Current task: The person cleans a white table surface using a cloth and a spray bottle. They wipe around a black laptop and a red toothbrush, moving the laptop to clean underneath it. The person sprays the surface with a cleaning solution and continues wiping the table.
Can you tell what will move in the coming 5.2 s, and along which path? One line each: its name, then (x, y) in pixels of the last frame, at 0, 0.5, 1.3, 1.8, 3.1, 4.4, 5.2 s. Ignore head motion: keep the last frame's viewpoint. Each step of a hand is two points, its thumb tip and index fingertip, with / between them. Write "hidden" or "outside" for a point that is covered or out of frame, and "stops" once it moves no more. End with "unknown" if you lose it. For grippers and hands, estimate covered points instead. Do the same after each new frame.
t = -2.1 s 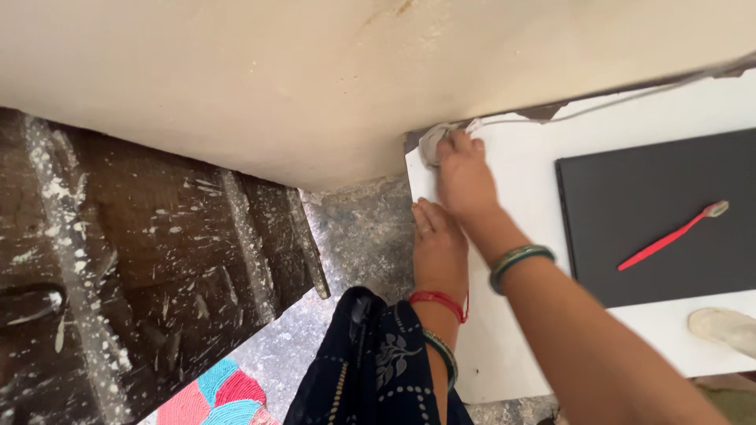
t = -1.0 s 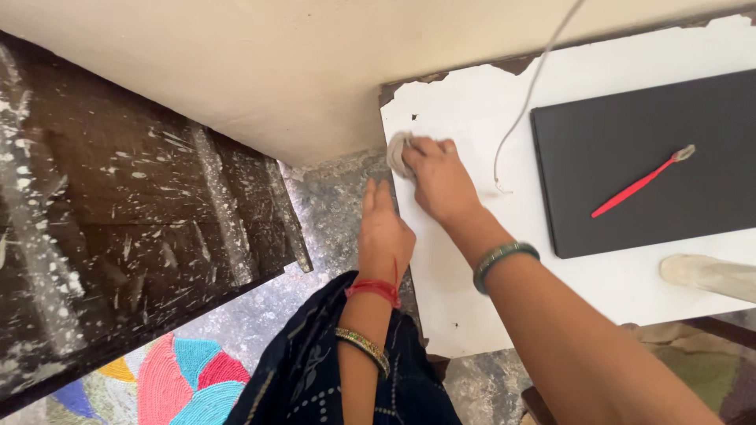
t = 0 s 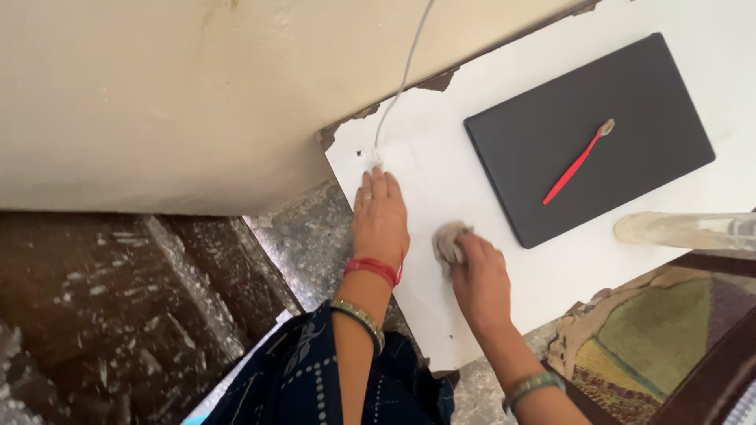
beige cleaning cloth: (451, 243) (422, 118) (476, 274) (423, 146) (405, 153) (434, 143) (414, 125)
left hand: (391, 211)/(386, 172) (403, 181)/(400, 144) (391, 182)/(398, 138) (394, 185)/(397, 135) (381, 188)/(390, 156) (366, 193)/(375, 151) (367, 196)/(373, 151)
right hand: (459, 265)/(461, 239) (430, 139)/(420, 119) (461, 288)/(471, 275) (419, 177)/(421, 147) (416, 179)/(397, 156) (438, 170)/(436, 145) (428, 156)/(417, 129)

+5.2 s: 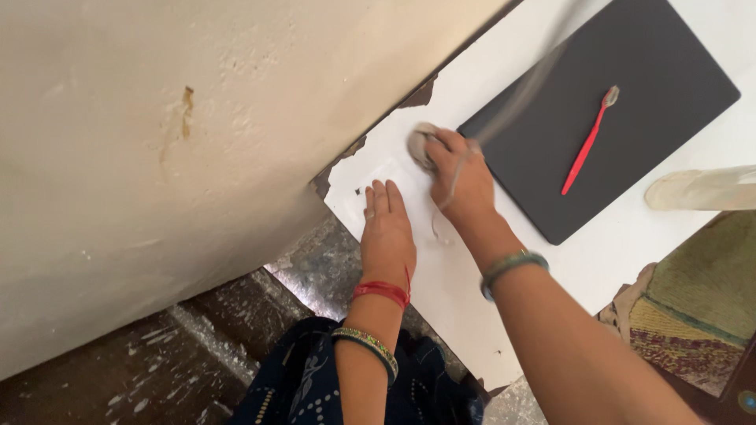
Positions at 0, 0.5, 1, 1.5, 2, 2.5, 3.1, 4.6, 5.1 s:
beige cleaning cloth: (423, 144) (469, 269) (661, 258) (523, 176) (570, 232) (542, 254) (512, 221) (470, 283) (530, 292)
left hand: (393, 229)/(386, 182) (427, 279)/(425, 239) (530, 296)/(487, 257) (518, 289)/(484, 243) (511, 279)/(486, 238) (514, 280)/(486, 239) (524, 285)/(487, 239) (453, 330)/(436, 282) (444, 288)/(410, 247)
right hand: (446, 173)/(427, 147) (498, 296)/(473, 276) (678, 279)/(670, 254) (549, 196)/(529, 175) (592, 253)/(578, 231) (564, 278)/(548, 250) (534, 235)/(518, 225) (495, 299)/(476, 281) (544, 314)/(536, 291)

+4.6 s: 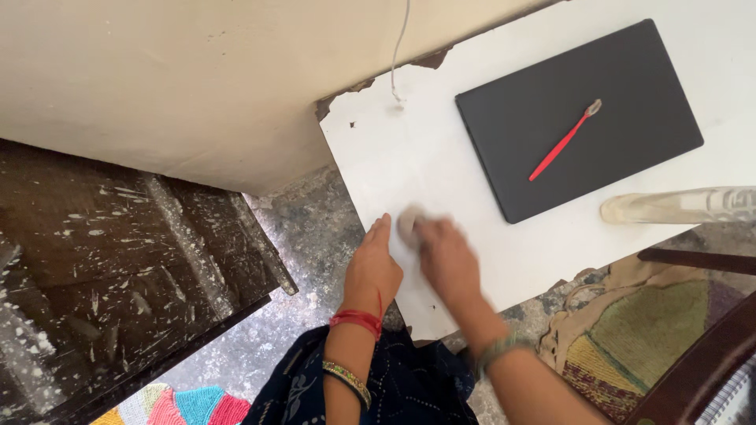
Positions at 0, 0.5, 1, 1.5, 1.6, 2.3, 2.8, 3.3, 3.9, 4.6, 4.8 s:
beige cleaning cloth: (412, 226) (460, 254) (425, 147) (345, 94) (339, 98) (475, 261) (608, 274) (648, 274) (503, 242) (553, 265) (562, 235)
clear spray bottle with blue nozzle: (699, 207) (699, 207) (699, 207) (699, 207) (699, 207) (699, 207) (699, 207) (621, 221) (410, 175) (404, 186) (404, 186)
left hand: (382, 259)/(383, 215) (388, 220)/(372, 173) (381, 186)/(368, 148) (399, 183)/(383, 150) (398, 175)/(383, 147) (426, 244)/(401, 195) (676, 281)/(654, 191) (706, 240)/(702, 199) (487, 174)/(446, 152) (504, 242)/(439, 224) (584, 270)/(562, 240)
right hand: (428, 246)/(418, 225) (465, 276)/(465, 255) (442, 165)/(434, 145) (365, 117)/(341, 99) (360, 122)/(335, 105) (489, 288)/(475, 270) (613, 297)/(617, 279) (640, 286)/(654, 270) (518, 262)/(501, 248) (558, 291)/(555, 275) (575, 262)/(568, 247)

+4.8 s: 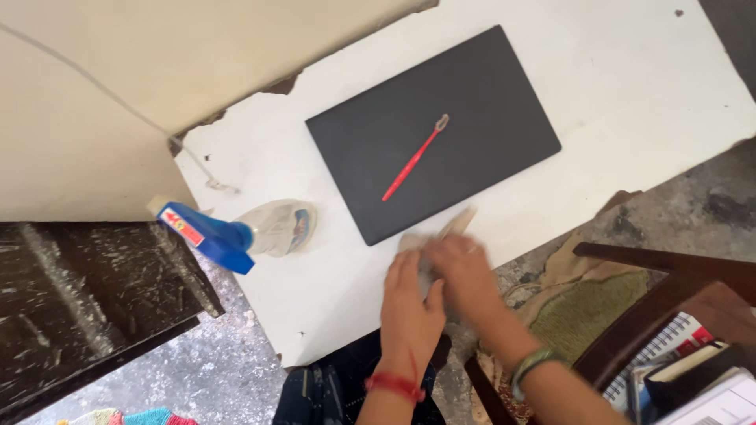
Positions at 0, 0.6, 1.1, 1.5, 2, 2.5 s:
beige cleaning cloth: (425, 246) (520, 213) (595, 155) (555, 90) (654, 90) (589, 79)
left hand: (435, 282)/(415, 253) (477, 264)/(470, 218) (539, 183)/(530, 142) (542, 87)/(549, 26) (522, 74)/(522, 41) (540, 70)/(532, 37)
right hand: (440, 270)/(430, 257) (526, 236)/(521, 225) (597, 173)/(600, 157) (556, 116)/(552, 97) (632, 110)/(644, 90) (580, 104)/(580, 84)

